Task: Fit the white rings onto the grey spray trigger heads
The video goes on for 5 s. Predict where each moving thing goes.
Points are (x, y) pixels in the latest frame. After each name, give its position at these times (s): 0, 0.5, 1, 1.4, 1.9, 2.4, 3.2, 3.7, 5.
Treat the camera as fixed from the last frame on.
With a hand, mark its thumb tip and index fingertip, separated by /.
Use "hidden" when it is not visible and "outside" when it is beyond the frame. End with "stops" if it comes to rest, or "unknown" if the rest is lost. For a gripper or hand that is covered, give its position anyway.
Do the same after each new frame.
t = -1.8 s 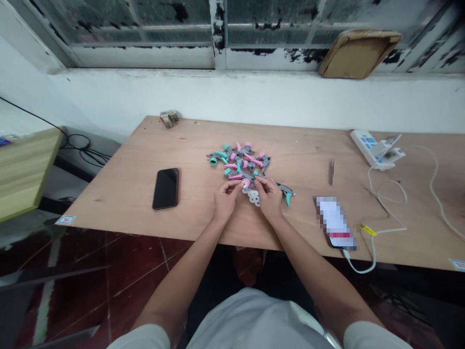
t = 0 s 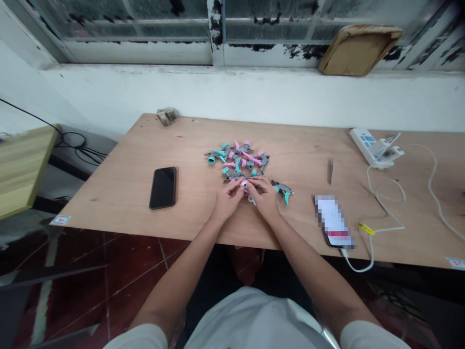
pink and grey spray trigger head: (246, 182) (245, 183) (245, 183) (240, 181) (224, 186) (219, 182) stops
teal and grey spray trigger head: (283, 191) (283, 191) (283, 191) (283, 191) (276, 185) (281, 184) (261, 192) (252, 188) (258, 189)
white ring: (244, 183) (245, 183) (246, 183) (242, 182) (227, 188) hidden hidden hidden hidden
left hand: (245, 187)/(245, 177) (243, 188)/(245, 179) (244, 189)/(246, 180) (241, 186)/(242, 177) (225, 188)/(227, 181) (238, 196)/(242, 188) (252, 188)/(253, 184) (245, 184)/(248, 176) (248, 191)/(250, 188)
right hand: (248, 184)/(246, 181) (248, 187)/(248, 184) (250, 186)/(250, 184) (250, 186)/(250, 180) (270, 184)/(271, 179) (274, 183)/(281, 172) (253, 196)/(258, 179) (245, 191)/(249, 173) (251, 192)/(256, 176)

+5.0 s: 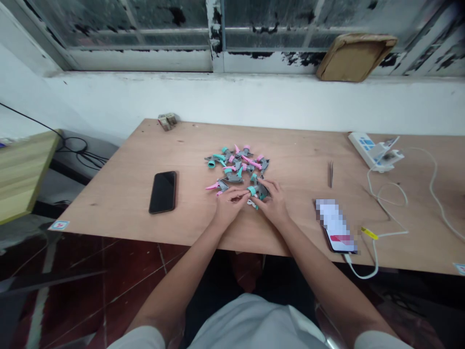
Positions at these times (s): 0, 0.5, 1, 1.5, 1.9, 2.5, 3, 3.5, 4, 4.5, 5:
teal and grey spray trigger head: (259, 193) (259, 193) (259, 193) (261, 194) (260, 194) (261, 196) (236, 208) (227, 202) (222, 197) stops
teal and grey spray trigger head: (255, 178) (255, 178) (255, 178) (255, 178) (255, 178) (255, 178) (255, 178) (259, 181) (274, 182) (265, 190) (265, 192)
white ring: (249, 193) (249, 192) (248, 192) (252, 192) (251, 192) (254, 191) (230, 202) hidden hidden hidden hidden
white ring: hidden hidden hidden hidden hidden hidden hidden hidden (247, 195) (260, 193) (259, 189)
left hand: (249, 195)/(251, 192) (249, 195)/(251, 192) (248, 194)/(248, 191) (251, 196)/(251, 191) (250, 195)/(251, 192) (255, 198)/(247, 189) (239, 206)/(236, 203) (226, 199)/(226, 194) (248, 197)/(247, 192) (262, 193)/(260, 189) (257, 189)/(256, 189)
right hand: (251, 196)/(256, 180) (252, 197)/(258, 181) (257, 197)/(258, 181) (263, 189)/(259, 182) (261, 190)/(258, 183) (262, 186)/(257, 181) (260, 187)/(256, 176) (256, 183)/(261, 175) (272, 184)/(277, 173) (264, 190)/(263, 178) (260, 193)/(258, 180)

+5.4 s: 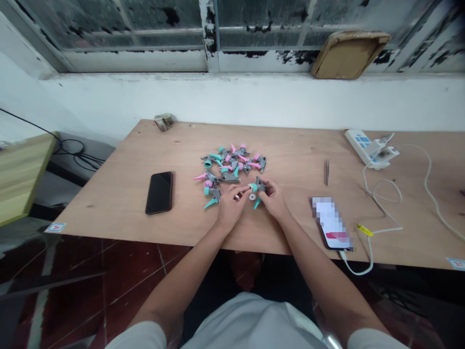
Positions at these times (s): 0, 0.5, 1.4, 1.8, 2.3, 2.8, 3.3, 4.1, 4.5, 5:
teal and grey spray trigger head: (259, 189) (260, 187) (259, 191) (259, 190) (260, 190) (222, 214) (215, 203) stops
pink and grey spray trigger head: (260, 162) (260, 162) (260, 162) (260, 162) (260, 162) (260, 162) (260, 162) (267, 166) (267, 172) (256, 177)
white ring: hidden hidden hidden hidden hidden (250, 197) (257, 186) (276, 177) (272, 179) (266, 179)
left hand: (251, 190)/(251, 188) (252, 193)/(255, 187) (252, 193)/(252, 191) (252, 193)/(252, 191) (252, 195)/(250, 186) (222, 199)/(224, 196) (239, 180)/(243, 176) (269, 170)/(264, 171) (268, 183)/(266, 176) (259, 179)/(260, 172)
right hand: (257, 191)/(256, 179) (259, 191)/(257, 179) (255, 194)/(253, 182) (257, 193)/(255, 181) (256, 193)/(254, 179) (251, 196)/(247, 189) (255, 185)/(258, 189) (280, 174)/(276, 176) (273, 175)/(271, 182) (268, 177)/(266, 181)

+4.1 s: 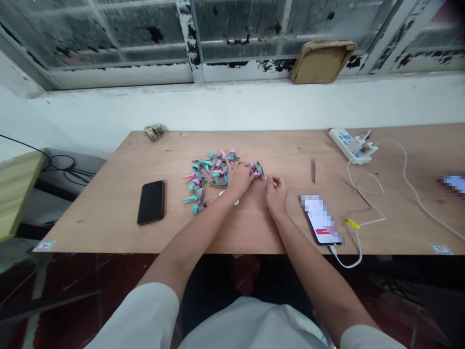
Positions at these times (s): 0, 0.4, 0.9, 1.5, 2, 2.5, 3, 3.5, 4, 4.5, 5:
pink and grey spray trigger head: (256, 170) (255, 175) (246, 181) (249, 185) (248, 184) (246, 184) (246, 184) (246, 182) (243, 182) (246, 184) (261, 178)
white ring: (266, 179) (261, 182) (256, 182) (255, 183) (254, 183) (253, 183) (253, 183) (253, 181) (249, 179) (254, 183) hidden
left hand: (259, 173)/(254, 175) (257, 186)/(255, 179) (249, 183)/(249, 175) (249, 187)/(253, 177) (247, 187)/(252, 178) (248, 186)/(251, 177) (247, 186)/(251, 177) (246, 185)/(251, 177) (246, 185)/(249, 174) (246, 186)/(252, 178) (238, 184)/(235, 171)
right hand: (269, 176)/(266, 178) (262, 178)/(261, 185) (257, 180)/(256, 185) (255, 182)/(256, 184) (255, 184)/(254, 181) (254, 184)/(254, 182) (254, 184)/(253, 184) (253, 185)/(253, 184) (253, 185)/(250, 180) (254, 184)/(254, 184) (266, 179)/(266, 173)

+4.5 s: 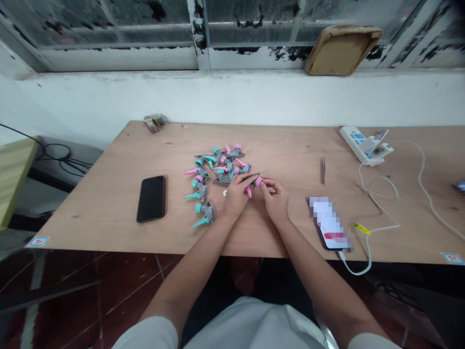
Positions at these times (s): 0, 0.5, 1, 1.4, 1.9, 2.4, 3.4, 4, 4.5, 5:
pink and grey spray trigger head: (255, 183) (269, 177) stops
teal and grey spray trigger head: (223, 178) (226, 177) (229, 175) (236, 174) (251, 188) (249, 186) (244, 178) (242, 180) (242, 178) (265, 177)
white ring: hidden hidden (239, 198) (251, 190) (261, 180) (261, 181) (257, 186) (252, 192) (251, 191) hidden
left hand: (252, 185)/(258, 176) (243, 182)/(240, 168) (233, 176)/(225, 162) (238, 175)/(224, 158) (253, 193)/(261, 184) (253, 188)/(258, 181) (248, 181)/(240, 166) (244, 183)/(239, 168) (243, 181)/(236, 168) (238, 174)/(234, 167)
right hand: (261, 183)/(260, 182) (272, 177)/(273, 172) (237, 202)/(237, 195) (248, 189)/(251, 192) (261, 180)/(261, 180) (260, 182)/(260, 184) (262, 182)/(255, 187) (250, 193)/(249, 191) (250, 190)/(249, 192) (262, 178)/(271, 181)

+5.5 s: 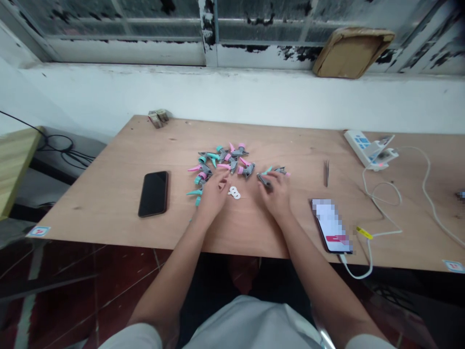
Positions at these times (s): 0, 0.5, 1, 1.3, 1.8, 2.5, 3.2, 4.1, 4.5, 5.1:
teal and grey spray trigger head: (267, 177) (280, 178) stops
pink and grey spray trigger head: (246, 170) (252, 173) (253, 176) (249, 180) (249, 179) (248, 179) (247, 178) (261, 169) stops
white ring: (233, 190) (234, 191) (244, 180) (245, 180) (247, 180) (245, 179) (245, 180) hidden hidden hidden
left hand: (231, 182)/(233, 173) (236, 196)/(237, 195) (245, 178)/(244, 176) (244, 178)/(244, 175) (245, 181)/(245, 177) (247, 181)/(246, 178) (243, 184)/(244, 182) (214, 163)/(218, 160) (219, 164)/(219, 162) (238, 166)/(233, 167)
right hand: (261, 183)/(261, 177) (250, 176)/(250, 165) (250, 181)/(252, 170) (245, 187)/(246, 175) (247, 186)/(246, 175) (247, 186)/(246, 175) (246, 186)/(243, 176) (255, 183)/(250, 170) (228, 195)/(224, 190) (230, 193)/(233, 191)

